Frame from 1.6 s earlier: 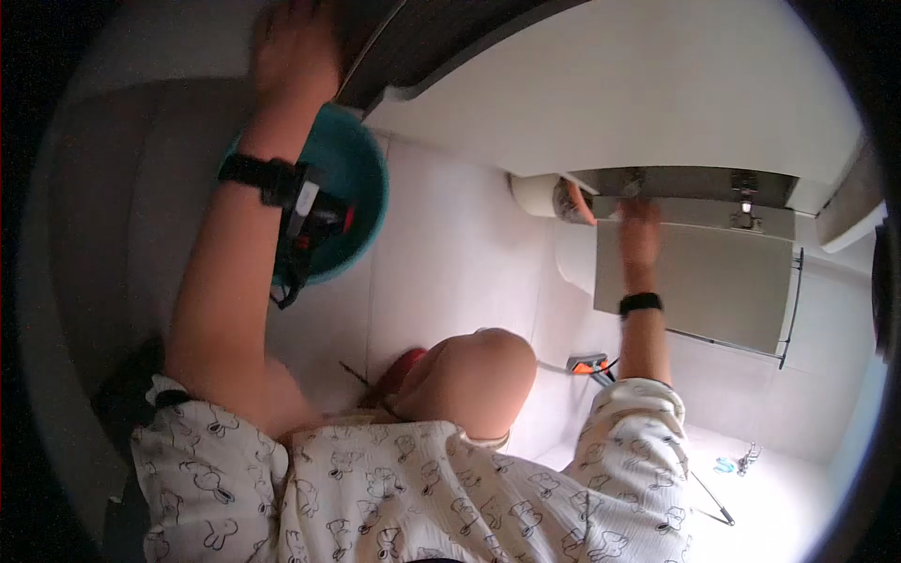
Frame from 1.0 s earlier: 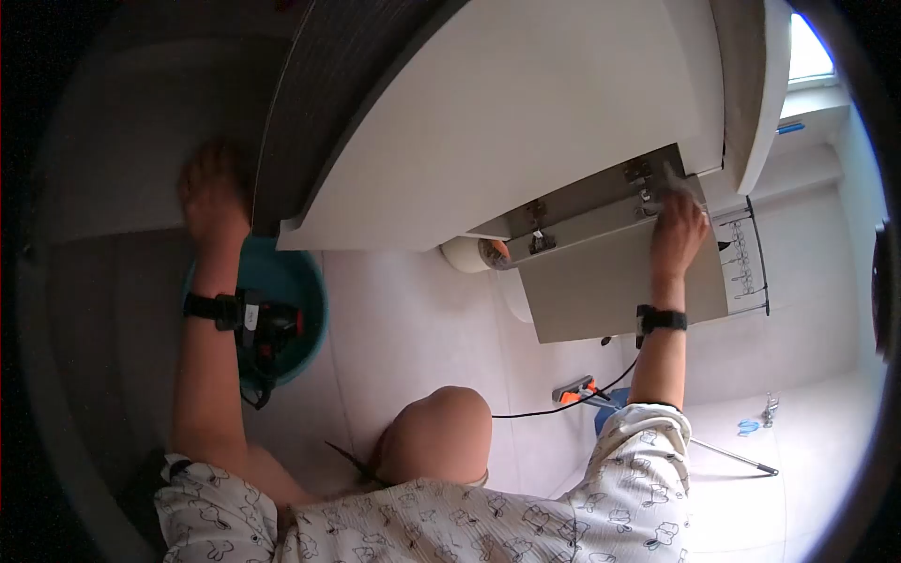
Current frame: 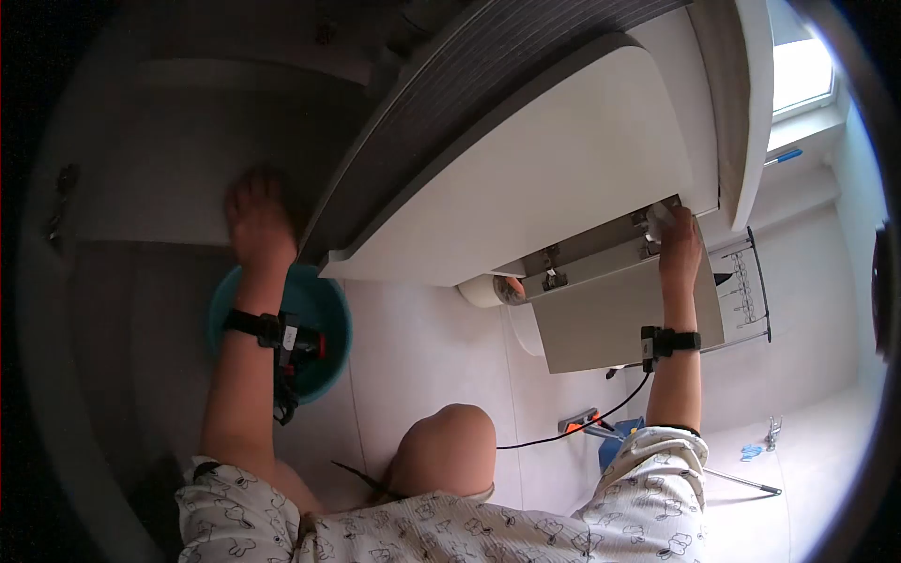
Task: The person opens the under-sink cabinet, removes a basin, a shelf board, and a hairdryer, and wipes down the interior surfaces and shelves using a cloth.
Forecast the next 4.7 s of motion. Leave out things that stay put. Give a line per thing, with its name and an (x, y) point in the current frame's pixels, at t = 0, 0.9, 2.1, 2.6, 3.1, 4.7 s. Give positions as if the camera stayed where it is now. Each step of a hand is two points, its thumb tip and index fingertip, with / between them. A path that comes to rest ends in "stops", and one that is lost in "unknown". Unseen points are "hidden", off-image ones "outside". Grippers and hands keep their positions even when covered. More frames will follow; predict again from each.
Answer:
white wiping cloth: (660, 217) hidden hidden (620, 234) (521, 249) (531, 154)
left hand: (277, 208)/(267, 171) (277, 205)/(265, 172) (277, 206)/(266, 172) (291, 197)/(271, 171) (312, 208)/(287, 172) unknown
right hand: (664, 228)/(664, 212) (640, 206)/(645, 192) (640, 216)/(637, 201) (626, 250)/(622, 236) (516, 268)/(517, 253) (513, 147)/(510, 135)

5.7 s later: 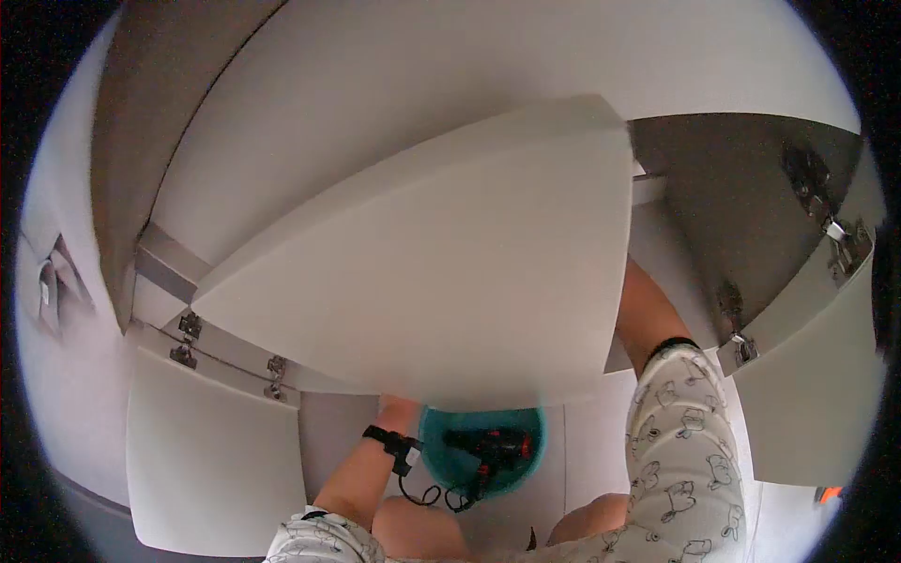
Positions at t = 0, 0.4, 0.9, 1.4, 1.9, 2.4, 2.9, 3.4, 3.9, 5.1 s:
white wiping cloth: hidden hidden hidden (659, 191) (682, 234) (711, 320) (706, 362) (687, 379) hidden hidden
right hand: (531, 204)/(527, 194) (627, 185)/(630, 177) (552, 232)/(551, 223) (649, 222)/(650, 214) (662, 253)/(665, 246) (699, 337)/(704, 327) (724, 376)/(713, 349) (687, 395)/(692, 369) (639, 372)/(634, 353) (681, 319)/(679, 296)

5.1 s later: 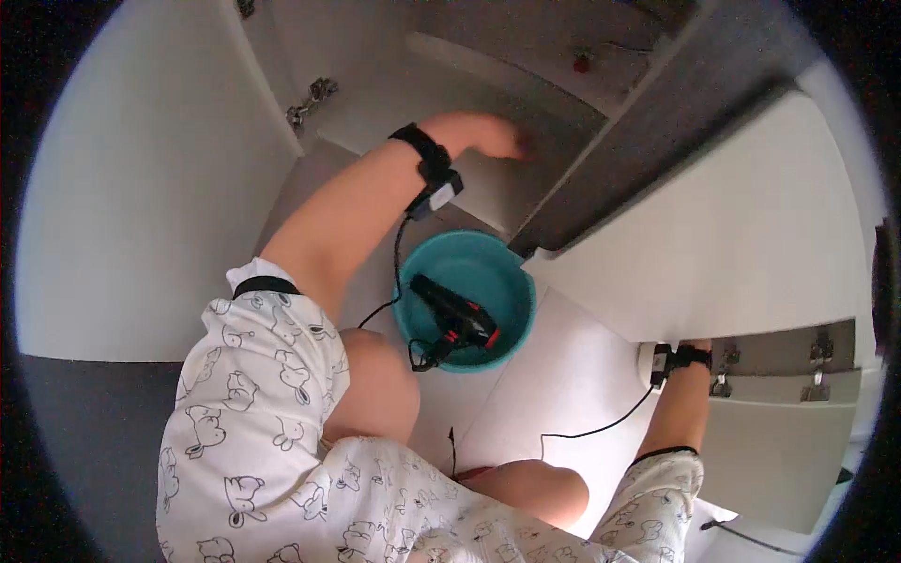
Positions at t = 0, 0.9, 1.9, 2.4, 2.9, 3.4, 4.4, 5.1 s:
right hand: (682, 295)/(689, 281) (683, 301)/(694, 290) (693, 321)/(694, 318) (691, 322)/(692, 322) (694, 326)/(695, 323) (689, 325)/(692, 323) (668, 309)/(676, 306) (691, 329)/(690, 321)

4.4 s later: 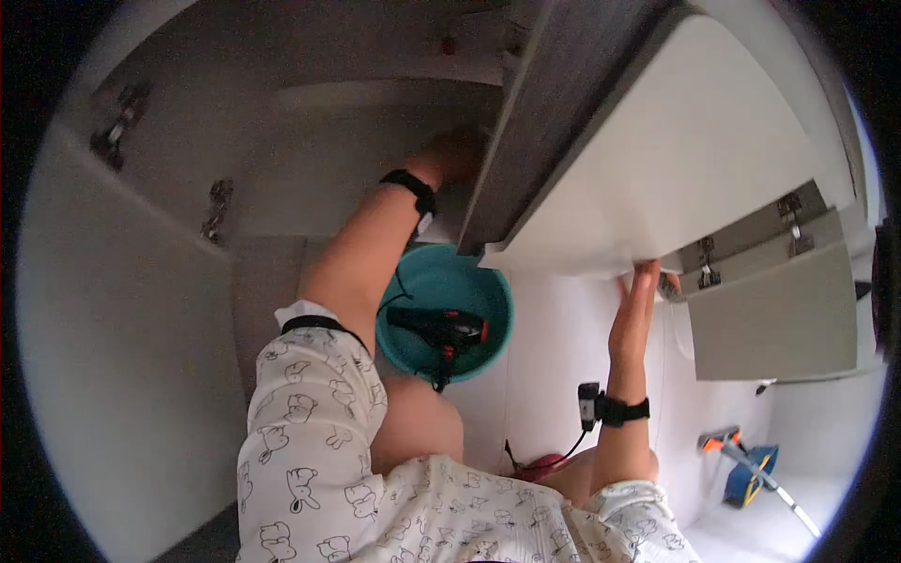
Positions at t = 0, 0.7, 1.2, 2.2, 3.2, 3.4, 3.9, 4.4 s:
white wiping cloth: hidden hidden (458, 152) (481, 164) (625, 224) (617, 186) (612, 205) (651, 205)
white cabinet door: (669, 169) (669, 169) (669, 169) (709, 166) (769, 312) (768, 312) (744, 322) (746, 312)
right hand: (651, 281)/(650, 253) (685, 288)/(674, 262) (713, 282)/(733, 256) unknown

